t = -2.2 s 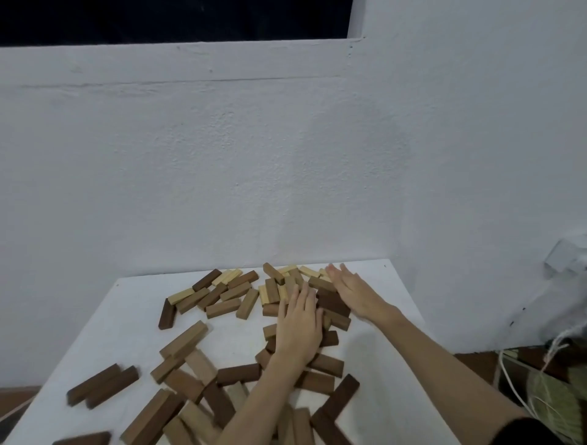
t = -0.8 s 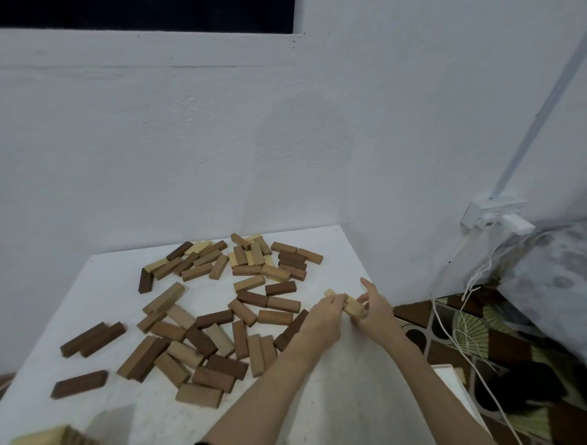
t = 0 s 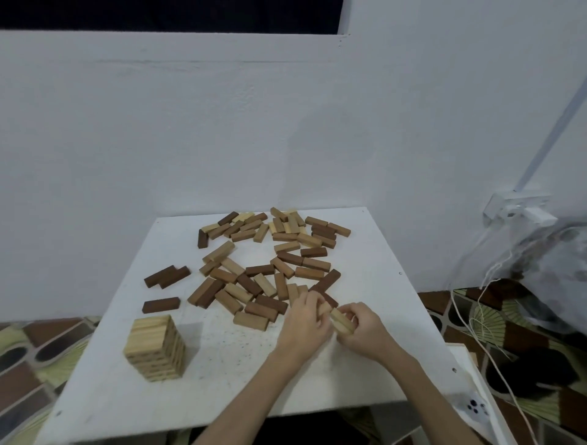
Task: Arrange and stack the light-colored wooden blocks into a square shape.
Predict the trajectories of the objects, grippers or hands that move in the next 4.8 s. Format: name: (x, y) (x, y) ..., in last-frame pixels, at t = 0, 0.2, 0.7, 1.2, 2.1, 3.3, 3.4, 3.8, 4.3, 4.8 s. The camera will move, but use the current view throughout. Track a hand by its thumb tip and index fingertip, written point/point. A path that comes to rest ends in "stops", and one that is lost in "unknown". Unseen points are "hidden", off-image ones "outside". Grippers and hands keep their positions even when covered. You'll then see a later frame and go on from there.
set of three light wooden blocks: (338, 319) (304, 328) (278, 335) (283, 342) (284, 343) (272, 347) stops
left hand: (325, 309)/(322, 300) (293, 320)/(289, 314) (265, 329)/(260, 318) (276, 335)/(265, 325) (288, 368)/(278, 318) (271, 370)/(269, 320) (270, 371)/(270, 318) (272, 367)/(272, 319) stops
right hand: (333, 330)/(337, 315) (294, 338)/(302, 314) (266, 340)/(285, 299) (283, 369)/(283, 310) (293, 363)/(282, 322) (273, 368)/(274, 318) (272, 367)/(270, 313) stops

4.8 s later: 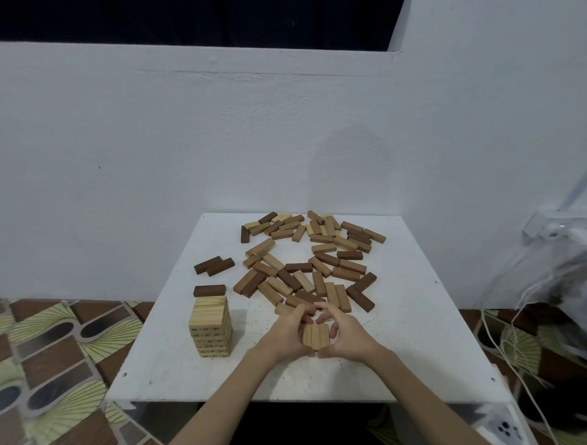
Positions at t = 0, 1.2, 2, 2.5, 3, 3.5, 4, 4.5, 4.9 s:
set of three light wooden blocks: (316, 336) (319, 332) (230, 293) (205, 305) stops
left hand: (315, 353)/(315, 312) (322, 353)/(316, 305) (230, 315)/(230, 264) (204, 323)/(206, 276) (208, 324)/(208, 276) (202, 334)/(208, 274) (205, 329)/(209, 273) (213, 327)/(214, 272) (215, 328)/(216, 273)
right hand: (315, 354)/(311, 305) (313, 351)/(315, 299) (227, 312)/(233, 264) (197, 323)/(207, 274) (199, 326)/(207, 274) (206, 332)/(216, 269) (201, 329)/(213, 270) stops

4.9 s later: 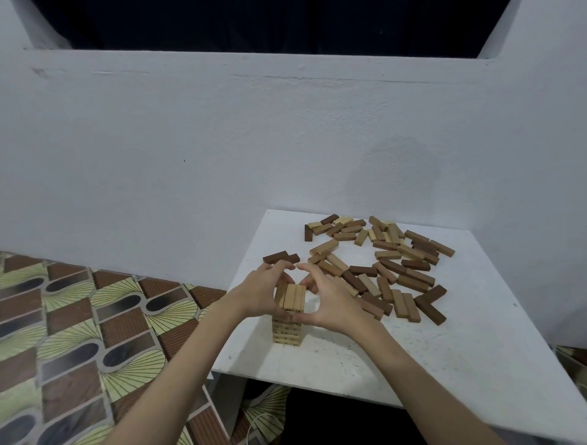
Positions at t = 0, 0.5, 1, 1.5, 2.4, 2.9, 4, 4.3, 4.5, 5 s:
left hand: (294, 317)/(295, 266) (295, 315)/(295, 266) (289, 315)/(292, 263) (291, 316)/(294, 263) (316, 264)/(315, 252) (369, 301)/(373, 293) (377, 236)/(372, 229) (369, 235)/(373, 227) (370, 224)/(363, 218) (347, 235)/(348, 229)
right hand: (284, 315)/(294, 262) (286, 314)/(293, 262) (286, 314)/(295, 261) (287, 314)/(293, 260) (341, 281)/(346, 264) (403, 305)/(396, 299) (407, 239)/(406, 237) (404, 239)/(409, 240) (408, 230)/(410, 224) (392, 232)/(396, 234)

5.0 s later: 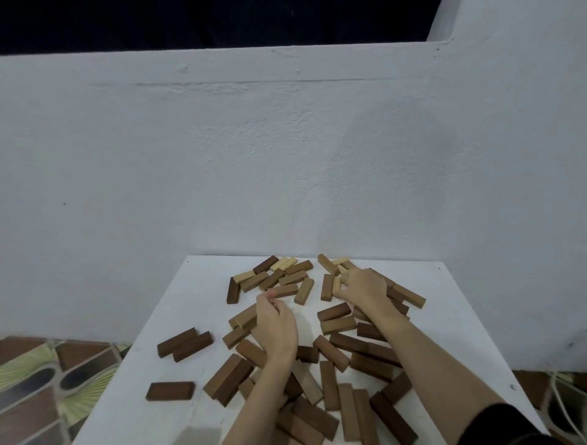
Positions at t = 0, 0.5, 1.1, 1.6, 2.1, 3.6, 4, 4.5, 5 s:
set of three light wooden blocks: hidden hidden hidden (336, 419) (315, 439) outside outside outside outside
left hand: (275, 298)/(276, 290) (278, 319)/(275, 303) (270, 343)/(276, 308) (279, 406)/(285, 437) (283, 444)/outside outside/(315, 444) outside/(341, 434) outside/(292, 428) outside/(278, 433)
right hand: (341, 280)/(347, 281) (343, 275)/(342, 275) (332, 280)/(344, 298) (339, 400)/(345, 419) (328, 422)/outside outside outside/(348, 435) outside/(300, 414) outside/(324, 421)

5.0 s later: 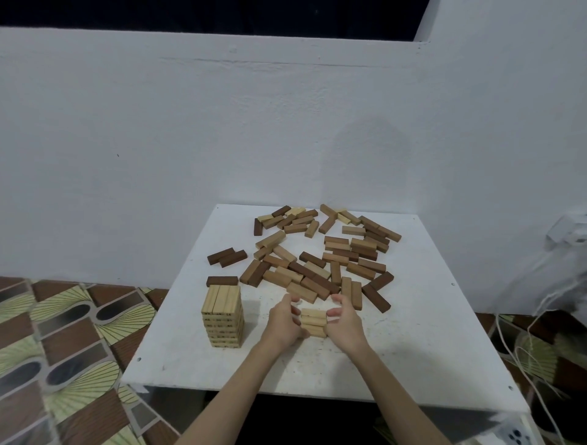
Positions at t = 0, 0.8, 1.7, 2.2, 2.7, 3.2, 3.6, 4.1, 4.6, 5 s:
set of three light wooden blocks: (314, 322) (315, 322) (316, 321) (316, 320) (316, 321) (315, 320) (316, 321) (317, 314) (298, 280) (249, 281)
left hand: (308, 336)/(300, 303) (308, 332)/(298, 305) (304, 329)/(297, 306) (305, 328)/(297, 305) (304, 329)/(297, 305) (305, 330)/(296, 306) (305, 330)/(296, 307) (304, 321)/(299, 302) (292, 292)/(280, 267) (236, 293)/(227, 263)
right hand: (330, 327)/(330, 298) (332, 327)/(333, 308) (331, 326)/(333, 310) (328, 326)/(331, 310) (328, 326)/(331, 309) (329, 326)/(331, 311) (328, 327)/(333, 314) (328, 321)/(334, 308) (309, 288)/(317, 272) (259, 291)/(270, 273)

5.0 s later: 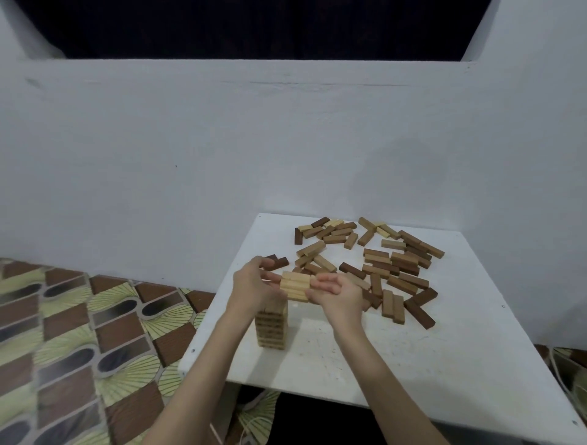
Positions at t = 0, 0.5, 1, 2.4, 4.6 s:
set of three light wooden blocks: (295, 285) (269, 294) stops
left hand: (284, 296)/(275, 267) (253, 308)/(248, 278) (255, 310)/(250, 280) (270, 320)/(277, 263) (241, 286)/(259, 279)
right hand: (305, 295)/(315, 279) (278, 303)/(287, 286) (278, 303)/(289, 287) (266, 320)/(275, 257) (272, 291)/(286, 276)

